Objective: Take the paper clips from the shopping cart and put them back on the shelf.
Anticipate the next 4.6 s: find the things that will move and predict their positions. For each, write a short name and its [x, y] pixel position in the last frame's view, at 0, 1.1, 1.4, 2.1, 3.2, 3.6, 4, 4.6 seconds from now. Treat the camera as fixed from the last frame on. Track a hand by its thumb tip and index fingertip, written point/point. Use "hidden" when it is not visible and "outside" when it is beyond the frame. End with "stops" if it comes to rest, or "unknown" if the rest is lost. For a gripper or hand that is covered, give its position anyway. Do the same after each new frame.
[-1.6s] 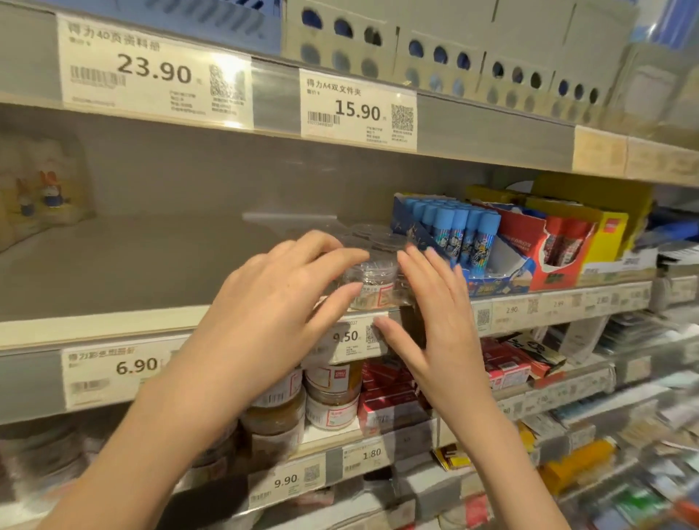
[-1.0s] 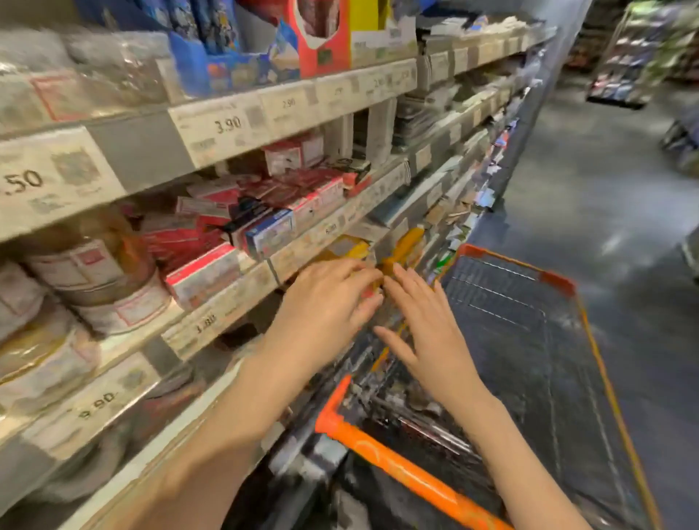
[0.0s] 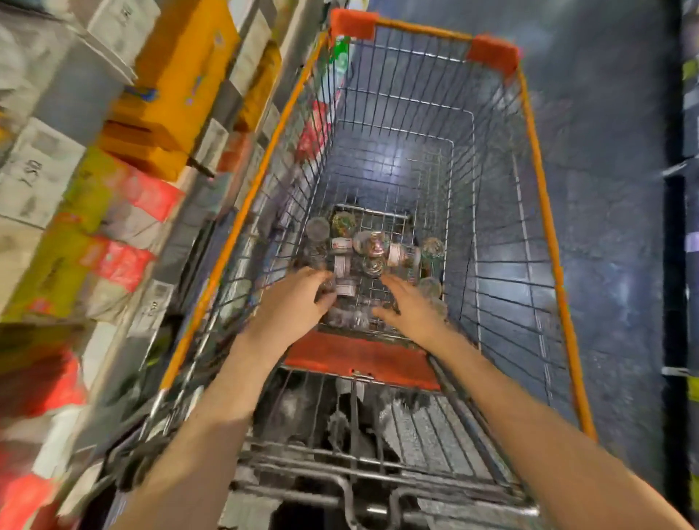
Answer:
clear tub of colored paper clips: [352, 318] [343, 306] [323, 291] [309, 295] hidden hidden hidden hidden
clear tub of silver paper clips: hidden hidden hidden [354, 318] [333, 301] [317, 298] [322, 303] [322, 308]
left hand: [335, 291]/[332, 271] [327, 297]/[318, 278] [335, 295]/[309, 274] [330, 307]/[305, 283] [341, 334]/[322, 288] [338, 320]/[319, 286] [331, 327]/[308, 295] [327, 323]/[315, 275]
right hand: [373, 306]/[382, 271] [335, 326]/[335, 306] [321, 318]/[311, 289] [355, 335]/[354, 309] [330, 315]/[326, 288] [313, 299]/[310, 279] [344, 300]/[325, 286] [353, 306]/[353, 285]

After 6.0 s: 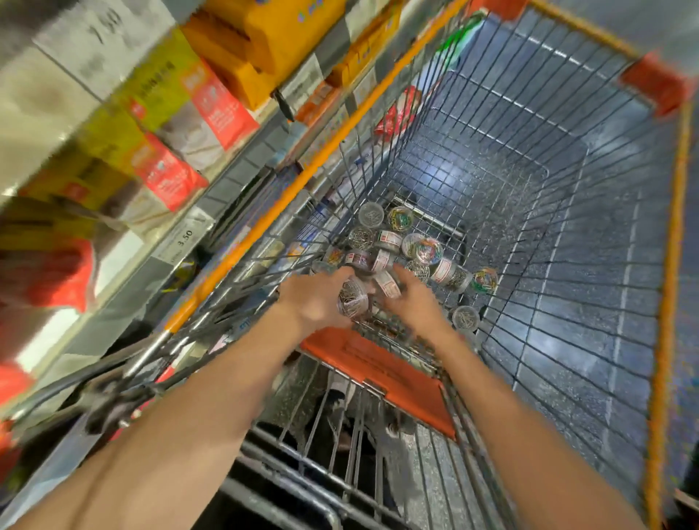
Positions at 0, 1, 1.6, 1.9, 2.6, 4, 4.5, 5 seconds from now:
clear tub of silver paper clips: [353, 297] outside hidden hidden hidden hidden hidden hidden
clear tub of silver paper clips: [388, 284] [159, 320] hidden hidden hidden hidden hidden hidden
left hand: [355, 317]/[353, 262] outside unknown
right hand: [380, 300]/[386, 267] [113, 402]/[121, 226] unknown

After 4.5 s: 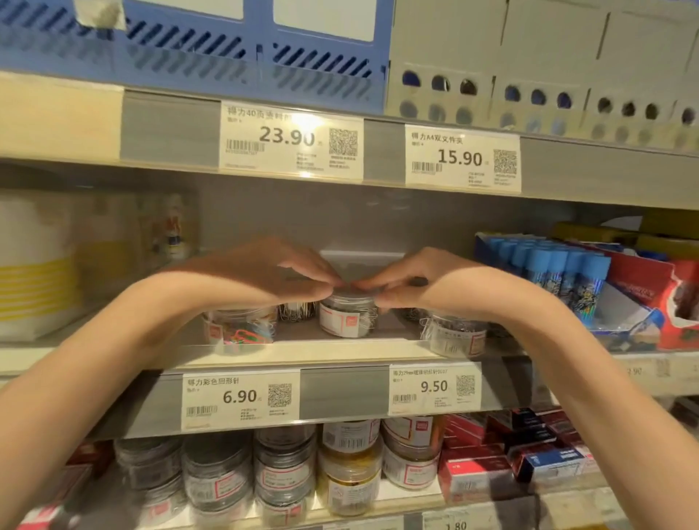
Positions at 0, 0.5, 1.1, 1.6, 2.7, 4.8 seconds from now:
clear tub of silver paper clips: [295, 307] [295, 307] [295, 307] [295, 307] hidden [460, 265]
clear tub of silver paper clips: [347, 313] [350, 303] [366, 265] [432, 258] [455, 256] hidden
left hand: [336, 293]/[360, 288] [368, 311]/[375, 286] [391, 264]/[388, 236] [448, 249]/[446, 238] [476, 246]/[467, 229] [493, 257]/[488, 245]
right hand: [365, 301]/[340, 286] [489, 283]/[462, 280] [526, 298]/[489, 301] [526, 298]/[490, 304] [524, 298]/[490, 303] [506, 306]/[494, 311]

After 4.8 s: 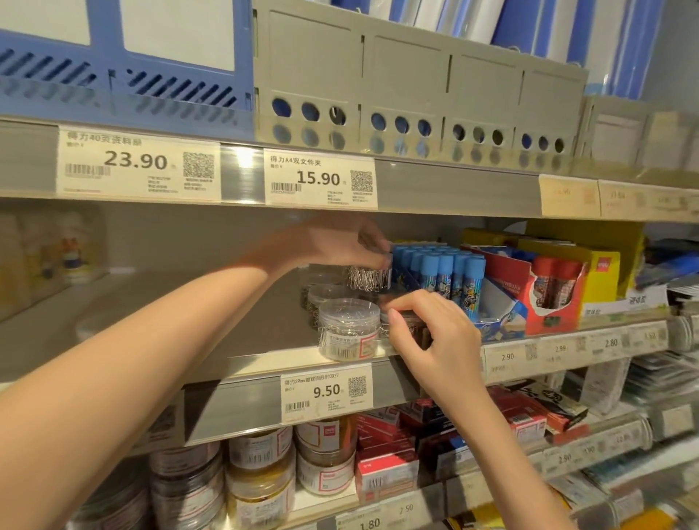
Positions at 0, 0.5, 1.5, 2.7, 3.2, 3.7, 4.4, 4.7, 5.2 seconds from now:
clear tub of colored paper clips: hidden hidden hidden [41, 340] outside outside stops
left hand: [391, 264]/[389, 254] [365, 283]/[387, 246] [222, 282]/[241, 258] outside outside outside [92, 359]/[114, 331] [151, 364]/[174, 328] [279, 416]/[279, 353]
right hand: [394, 309]/[387, 315] [395, 309]/[386, 316] [394, 309]/[384, 314] [85, 346]/outside [17, 351]/outside [2, 342]/outside [132, 379]/[137, 353] [182, 415]/[186, 346] [322, 498]/[318, 410]

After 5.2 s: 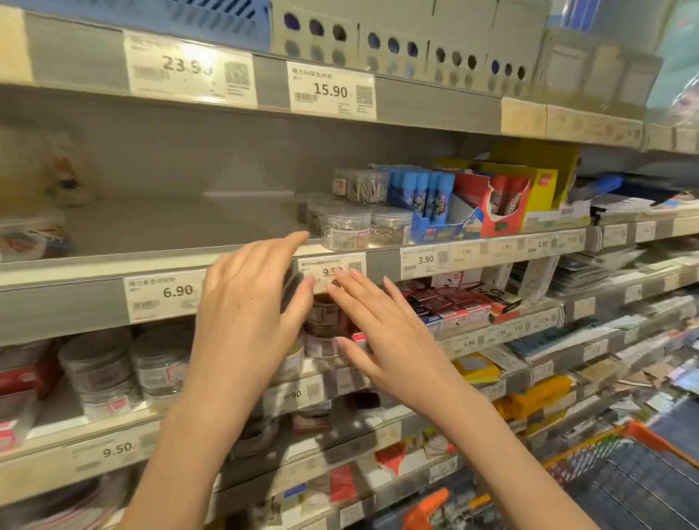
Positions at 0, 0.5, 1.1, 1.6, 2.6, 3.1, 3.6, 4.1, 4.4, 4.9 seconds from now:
left hand: [307, 274]/[300, 236] [523, 410]/[511, 375] outside/[623, 523] outside outside outside outside outside outside outside
right hand: [336, 336]/[327, 284] [528, 439]/[512, 386] outside outside outside outside outside outside outside outside

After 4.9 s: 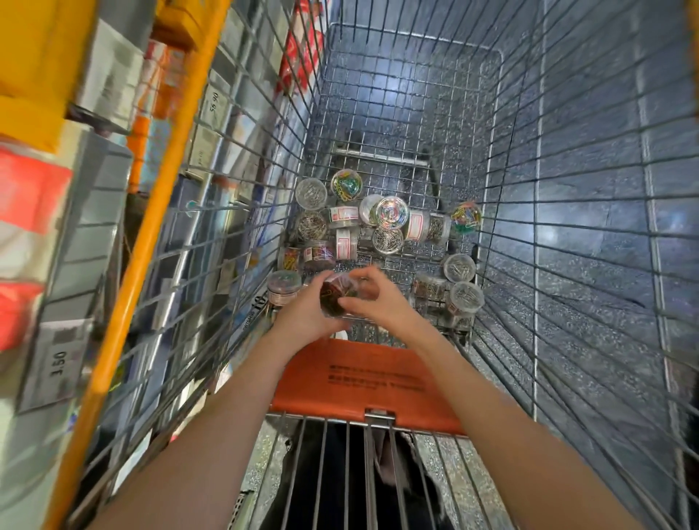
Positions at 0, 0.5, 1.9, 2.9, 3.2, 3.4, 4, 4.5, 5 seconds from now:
clear tub of paper clips: [321, 316] [326, 333] [317, 343] hidden hidden hidden hidden hidden hidden
clear tub of colored paper clips: [337, 293] [332, 298] [326, 307] [254, 405] hidden hidden hidden hidden hidden
clear paper clip tub with red and white label: [346, 244] [346, 244] [360, 262] [381, 335] hidden hidden hidden hidden hidden
left hand: [363, 325]/[334, 271] [357, 314]/[331, 287] [347, 326]/[323, 288] [329, 458]/[261, 339] unknown
right hand: [339, 302]/[346, 279] [343, 276]/[331, 284] [346, 273]/[364, 251] [376, 389]/[345, 289] unknown

